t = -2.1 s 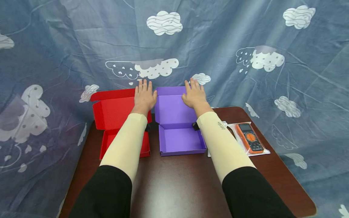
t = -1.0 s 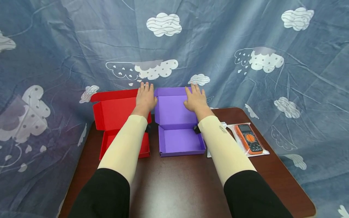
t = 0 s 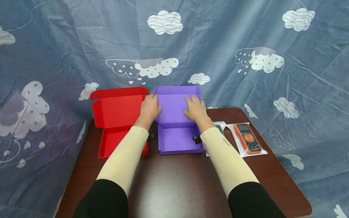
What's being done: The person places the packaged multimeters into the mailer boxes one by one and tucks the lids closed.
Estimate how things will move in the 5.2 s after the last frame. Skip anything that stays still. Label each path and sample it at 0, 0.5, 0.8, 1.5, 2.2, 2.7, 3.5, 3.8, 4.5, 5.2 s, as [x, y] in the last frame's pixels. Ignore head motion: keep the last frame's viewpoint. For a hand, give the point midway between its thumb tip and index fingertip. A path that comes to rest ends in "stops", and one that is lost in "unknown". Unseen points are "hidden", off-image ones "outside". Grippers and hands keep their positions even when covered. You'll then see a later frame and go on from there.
left hand: [163, 99] [163, 104] [164, 105] [166, 112] [165, 120] [164, 124] [164, 130] [165, 133] [165, 137] [165, 137]
right hand: [193, 103] [197, 109] [203, 112] [209, 117] [213, 123] [215, 127] [221, 131] [221, 133] stops

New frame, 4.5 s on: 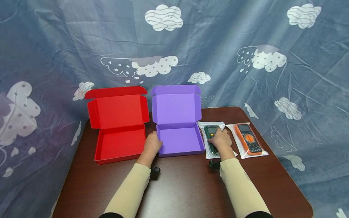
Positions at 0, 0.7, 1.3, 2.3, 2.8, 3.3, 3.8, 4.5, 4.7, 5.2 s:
green multimeter in plastic bag: [214, 139] [214, 139] [214, 139] [216, 140] [216, 142] [216, 140] [215, 141] [214, 141] [213, 141] [208, 142]

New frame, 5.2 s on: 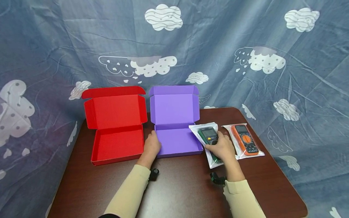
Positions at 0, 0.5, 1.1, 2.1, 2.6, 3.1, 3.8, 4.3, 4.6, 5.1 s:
green multimeter in plastic bag: [213, 144] [209, 145] [206, 146] [198, 148] [195, 146] [192, 144] [190, 142] [189, 141] stops
right hand: [220, 139] [216, 141] [212, 143] [203, 145] [199, 144] [197, 144] [194, 143] [193, 141] stops

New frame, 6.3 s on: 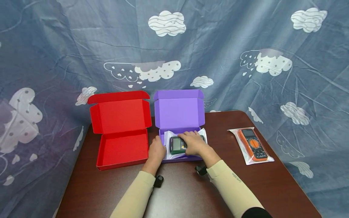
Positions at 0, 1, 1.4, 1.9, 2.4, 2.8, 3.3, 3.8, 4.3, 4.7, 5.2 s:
left hand: [167, 144] [168, 144] [168, 144] [168, 144] [168, 144] [168, 144] [168, 144] [168, 144] [168, 145] [167, 142] [167, 134]

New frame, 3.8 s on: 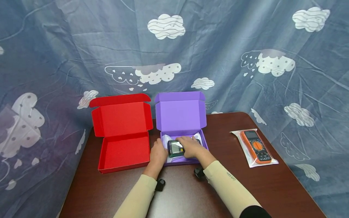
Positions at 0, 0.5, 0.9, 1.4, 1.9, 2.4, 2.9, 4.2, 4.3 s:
green multimeter in plastic bag: [183, 147] [185, 149] [187, 151] [193, 156] stops
left hand: [169, 147] [169, 147] [169, 144] [168, 137] [168, 130] [168, 126] [171, 126] [166, 131] [166, 131]
right hand: [188, 148] [188, 149] [188, 149] [190, 146] [203, 127] [211, 124] [210, 126] [214, 131] [214, 132]

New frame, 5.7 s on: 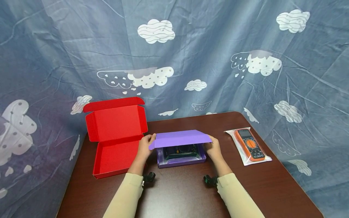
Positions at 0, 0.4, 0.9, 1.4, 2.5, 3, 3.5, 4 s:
purple mailer box: [180, 145] [180, 146] [180, 147] [180, 148] [180, 150] [180, 151] stops
left hand: [162, 138] [163, 140] [163, 143] [164, 143] [164, 147] stops
right hand: [211, 139] [210, 139] [210, 140] [210, 140] [208, 146] stops

